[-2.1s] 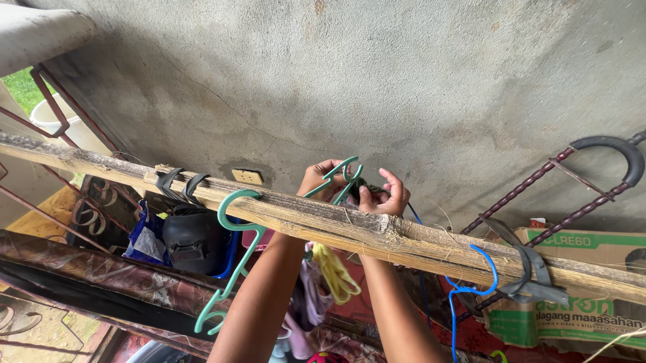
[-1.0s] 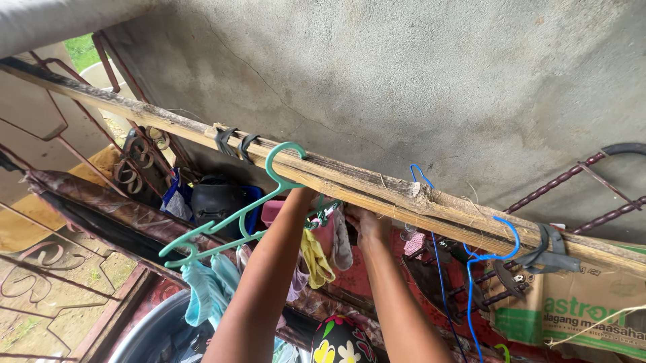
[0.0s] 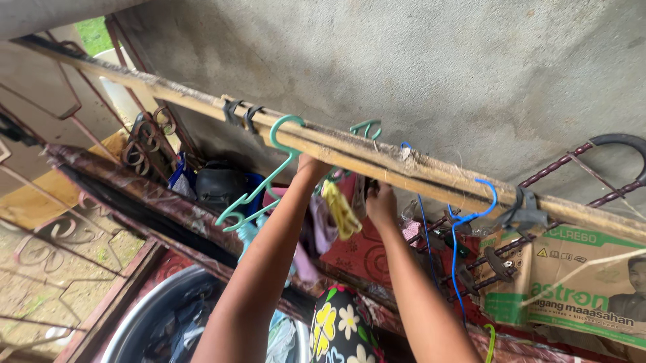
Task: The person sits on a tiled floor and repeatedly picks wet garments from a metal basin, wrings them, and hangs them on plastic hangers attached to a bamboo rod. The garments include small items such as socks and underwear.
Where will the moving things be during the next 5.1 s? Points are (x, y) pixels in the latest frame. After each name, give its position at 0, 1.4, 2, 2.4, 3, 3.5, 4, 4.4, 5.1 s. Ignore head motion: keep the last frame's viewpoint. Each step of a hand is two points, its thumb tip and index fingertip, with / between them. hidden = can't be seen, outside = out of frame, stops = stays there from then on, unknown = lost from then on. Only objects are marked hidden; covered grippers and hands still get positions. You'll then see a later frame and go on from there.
green plastic hanger with small clothes: (295, 187) hidden hidden hidden (308, 192) stops
dark olive small garment: (365, 190) hidden hidden hidden (353, 174) stops
light blue underwear: hidden (283, 315) (267, 334) (201, 360) (217, 342) outside outside outside outside
left hand: (333, 152)/(331, 142) outside outside outside outside outside outside outside outside
right hand: (371, 188)/(374, 175) (300, 330)/(297, 322) (276, 339)/(276, 330) (203, 355)/(198, 325) (236, 288)/(227, 284) (228, 323)/(214, 326) (254, 350)/(247, 334) outside (274, 301)/(267, 303)

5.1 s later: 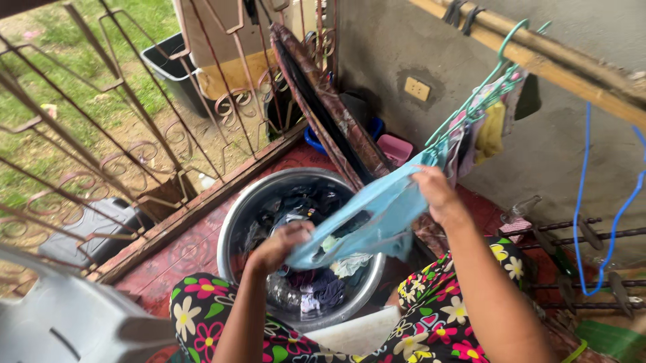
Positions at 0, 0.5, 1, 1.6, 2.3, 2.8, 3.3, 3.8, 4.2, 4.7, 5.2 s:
blue wire hanger: (609, 202) (609, 202) (609, 202) (609, 202) (609, 202) (558, 192) (555, 184) (570, 186) (558, 188) (574, 218) (574, 218)
light blue underwear: (368, 220) (362, 200) (340, 204) (414, 206) (532, 212) (516, 251) (544, 234) (556, 287) (546, 301) (543, 264) (543, 264)
left hand: (306, 238)/(313, 232) (275, 206)/(293, 200) (269, 199)/(286, 202) (362, 225)/(358, 225) (499, 252)/(494, 240) (489, 262)/(490, 245) (524, 236)/(518, 211) (537, 227)/(542, 223) (539, 224)/(542, 225) (556, 229)/(584, 221) (304, 226)/(307, 221)
right hand: (409, 174)/(402, 174) (430, 171)/(418, 164) (394, 182)/(384, 166) (458, 176)/(458, 155) (558, 195)/(575, 181) (541, 247)/(530, 242) (543, 245)/(552, 241) (531, 293)/(537, 282) (495, 321)/(500, 313) (476, 256)/(484, 243) (349, 244)/(348, 243)

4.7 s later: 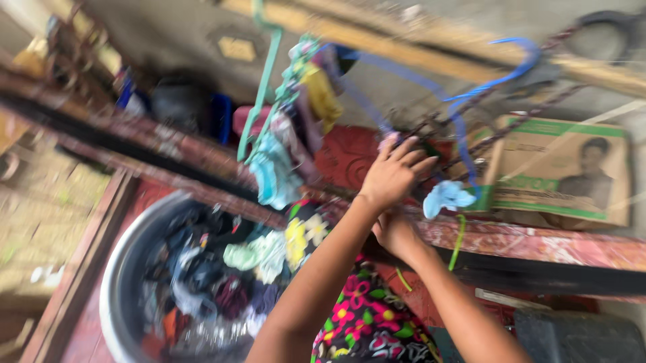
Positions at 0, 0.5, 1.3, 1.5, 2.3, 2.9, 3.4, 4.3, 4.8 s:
pale grey-white underwear: (271, 255) (271, 255) (258, 278) (202, 292) (211, 274) (212, 287) (238, 289) (238, 287) (203, 273)
left hand: (415, 175)/(431, 158) (192, 306)/(193, 297) (177, 317)/(173, 310) (190, 315)/(176, 298) outside/(226, 346) (150, 351)/(173, 327) (194, 332)/(220, 317) (179, 333)/(182, 333) (120, 329)/(130, 324)
right hand: (370, 223)/(370, 205) (262, 268)/(260, 265) (258, 279)/(250, 274) (235, 291)/(211, 291) (207, 221)/(184, 236) (246, 228)/(244, 228) (265, 223)/(262, 226) (269, 232)/(262, 218) (219, 250)/(185, 243)

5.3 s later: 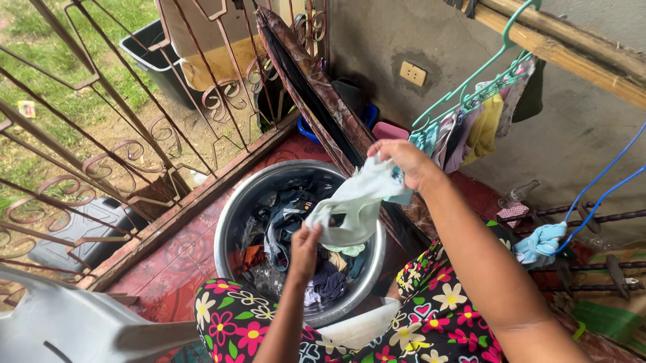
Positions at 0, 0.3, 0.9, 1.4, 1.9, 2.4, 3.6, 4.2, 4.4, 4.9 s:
blue wire hanger: (606, 187) (606, 187) (606, 187) (606, 187) (606, 187) (552, 181) (554, 175) (549, 176) (556, 172) (566, 176)
pale grey-white underwear: (355, 205) (326, 220) (493, 194) (508, 213) (543, 196) (541, 213) (556, 249) (528, 261) (532, 253) (575, 248)
left hand: (322, 224)/(332, 224) (329, 198)/(345, 195) (476, 229)/(464, 160) (497, 210)/(499, 195) (497, 231)/(497, 215) (490, 214)/(500, 202) (528, 213)/(524, 211) (548, 218)/(549, 221) (557, 222)/(560, 221) (558, 233)/(569, 229)
right hand: (381, 158)/(371, 155) (362, 189)/(355, 195) (499, 177)/(497, 167) (521, 226)/(505, 218) (548, 192)/(583, 166) (549, 210)/(554, 202) (521, 257)/(525, 253) (486, 285)/(484, 284) (486, 276)/(491, 268) (535, 249)/(552, 256)

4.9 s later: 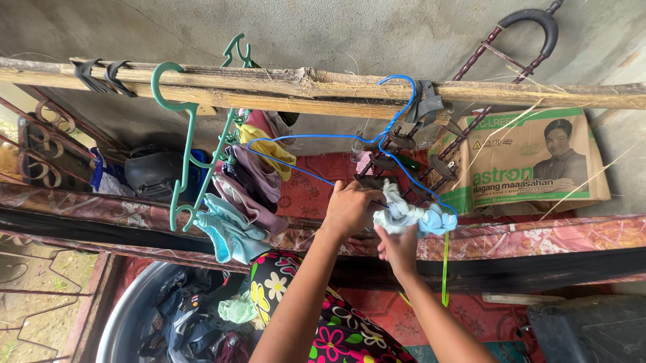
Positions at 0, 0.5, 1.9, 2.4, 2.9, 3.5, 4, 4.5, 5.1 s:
blue wire hanger: (348, 163) (352, 171) (352, 155) (348, 162) (353, 155) (370, 155) stops
pale grey-white underwear: (397, 212) (402, 216) (361, 210) (363, 221) (362, 222) (366, 211) stops
mint green underwear: (237, 309) (237, 309) (237, 309) (237, 309) (237, 309) (237, 309) (237, 309) (259, 311) (198, 361)
left hand: (376, 213)/(381, 204) (387, 209)/(381, 207) (376, 225)/(370, 210) (375, 236)/(366, 224) (369, 238)/(355, 224) (317, 286)/(301, 264) outside outside outside/(172, 362)
right hand: (378, 226)/(393, 219) (390, 221)/(410, 214) (362, 214)/(371, 186) (357, 198)/(350, 183) (361, 209)/(352, 183) (329, 222)/(321, 194) (248, 336)/(242, 329) (277, 330)/(278, 322) (172, 333)/(167, 330)

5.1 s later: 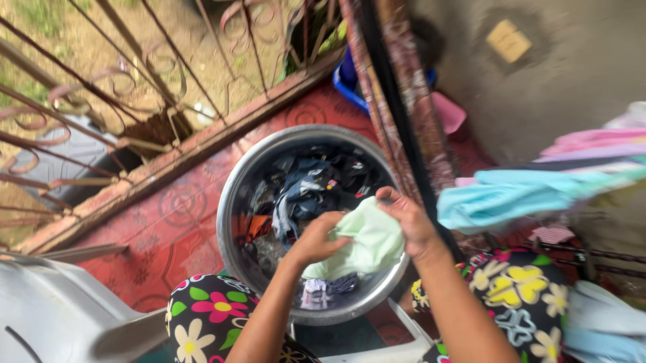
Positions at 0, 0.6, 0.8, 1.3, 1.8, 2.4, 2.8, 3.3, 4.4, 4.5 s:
mint green underwear: (361, 240) (386, 278) (384, 291) (395, 266) (412, 286) (406, 269) (394, 262) (413, 251) (586, 278) (609, 258)
left hand: (347, 239)/(347, 219) (377, 257)/(375, 249) (397, 271)/(398, 270) (346, 239)/(340, 206) (381, 256)/(387, 244) (400, 254)/(454, 260) (396, 275)/(407, 255) (324, 216)/(348, 218) (615, 311)/(628, 253) (589, 281)/(600, 249)
right hand: (381, 205)/(378, 197) (403, 237)/(366, 249) (415, 254)/(375, 239) (467, 288)/(432, 265) (465, 308)/(453, 260) (414, 316)/(393, 274) (433, 248)/(415, 245) (529, 271)/(525, 254) outside outside

